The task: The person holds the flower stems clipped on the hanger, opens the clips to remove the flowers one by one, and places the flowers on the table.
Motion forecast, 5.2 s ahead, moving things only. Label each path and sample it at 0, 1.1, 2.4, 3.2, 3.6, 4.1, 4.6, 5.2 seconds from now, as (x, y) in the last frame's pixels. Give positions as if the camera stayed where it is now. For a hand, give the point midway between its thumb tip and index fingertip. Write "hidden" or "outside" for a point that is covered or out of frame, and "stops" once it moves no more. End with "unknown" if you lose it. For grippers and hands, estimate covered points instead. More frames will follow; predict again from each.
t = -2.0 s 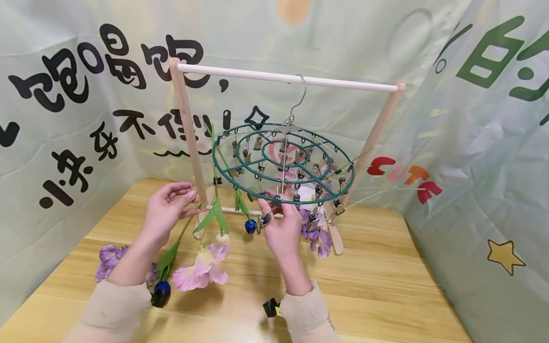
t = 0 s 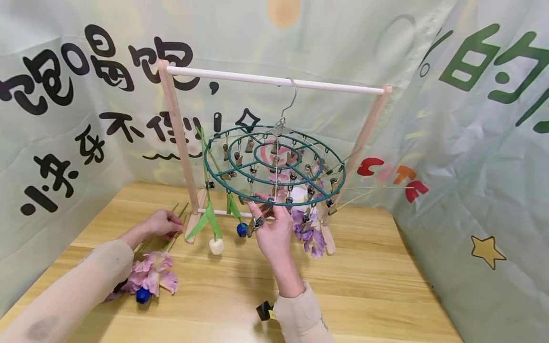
pink iris flower: (154, 272) (158, 287) stops
left hand: (184, 230) (180, 215) (197, 161) (198, 158) (200, 157) (200, 159) (199, 161) (200, 164)
right hand: (257, 199) (258, 199) (238, 211) (213, 192) (210, 185) (207, 183) (210, 184) (213, 187)

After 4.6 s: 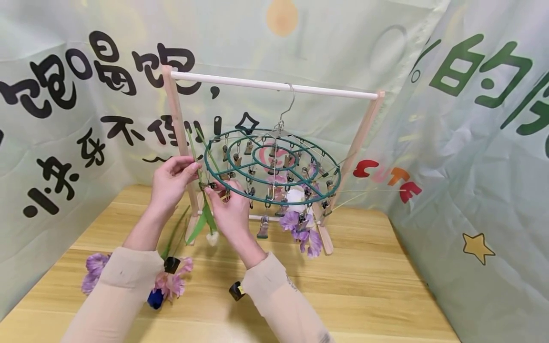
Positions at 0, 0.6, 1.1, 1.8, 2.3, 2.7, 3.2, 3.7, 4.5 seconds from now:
white tulip: (206, 212) (207, 212) (205, 213) (203, 219) (206, 237) (209, 249) (204, 263) (198, 269) (195, 269)
left hand: (201, 163) (202, 166) (201, 166) (199, 170) (205, 183) (210, 197) (212, 215) (207, 229) (207, 231)
right hand: (212, 185) (215, 188) (217, 188) (222, 195) (231, 196) (236, 197) stops

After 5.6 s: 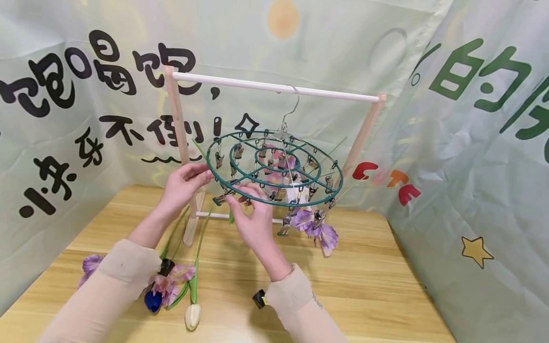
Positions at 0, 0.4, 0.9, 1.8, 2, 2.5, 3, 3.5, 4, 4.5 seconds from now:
right hand: (232, 193) (227, 190) (228, 182) (235, 181) (235, 182) (235, 184) (237, 188) (237, 189) stops

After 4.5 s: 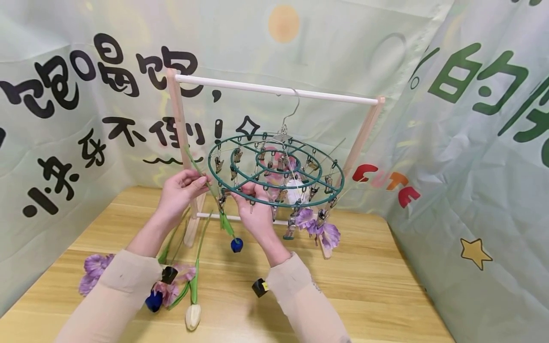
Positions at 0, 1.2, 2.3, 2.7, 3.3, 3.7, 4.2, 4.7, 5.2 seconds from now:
blue tulip: (223, 218) (220, 250) (218, 267) (217, 269) (216, 272) (222, 272) stops
left hand: (209, 179) (216, 200) (225, 226) (223, 233) (222, 237) (220, 232) (215, 209) (202, 193) (220, 186)
right hand: (240, 193) (248, 194) (248, 195) (248, 195) (249, 195) (247, 192) (244, 189) (237, 207) (253, 232)

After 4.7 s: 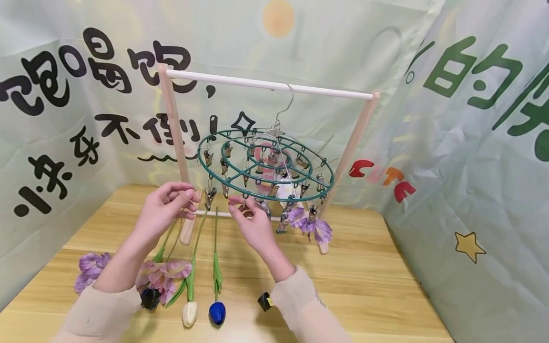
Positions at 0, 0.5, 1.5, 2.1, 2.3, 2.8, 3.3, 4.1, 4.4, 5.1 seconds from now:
purple iris flower: (311, 225) (311, 225) (311, 225) (284, 234) (281, 235) (267, 239) (274, 236) (288, 243) (286, 245) (279, 247)
round green clip hanger: (266, 165) (264, 164) (262, 164) (249, 163) (247, 162) (252, 162) (252, 162) (250, 163) stops
left hand: (197, 191) (214, 183) (251, 195) (213, 188) (205, 184) (194, 179) (243, 206) (281, 217) (280, 217) (274, 216)
right hand: (233, 204) (249, 229) (329, 236) (327, 204) (320, 203) (307, 213) (304, 217) (306, 218) (305, 219) (296, 222)

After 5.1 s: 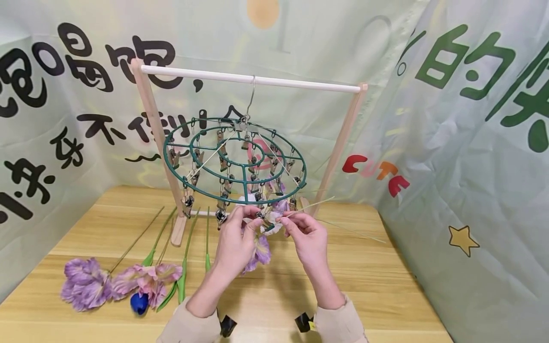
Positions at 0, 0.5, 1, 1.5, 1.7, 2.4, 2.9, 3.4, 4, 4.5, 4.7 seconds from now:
purple iris flower: (261, 251) (262, 253) (262, 256) (269, 265) (267, 272) (271, 316) (270, 308) (260, 276) stops
left hand: (265, 215) (264, 216) (262, 215) (260, 212) (259, 212) (250, 205) stops
right hand: (288, 220) (287, 220) (289, 221) (291, 221) (286, 227) (265, 265) (260, 260) (261, 240) (260, 243) (268, 245) (273, 242)

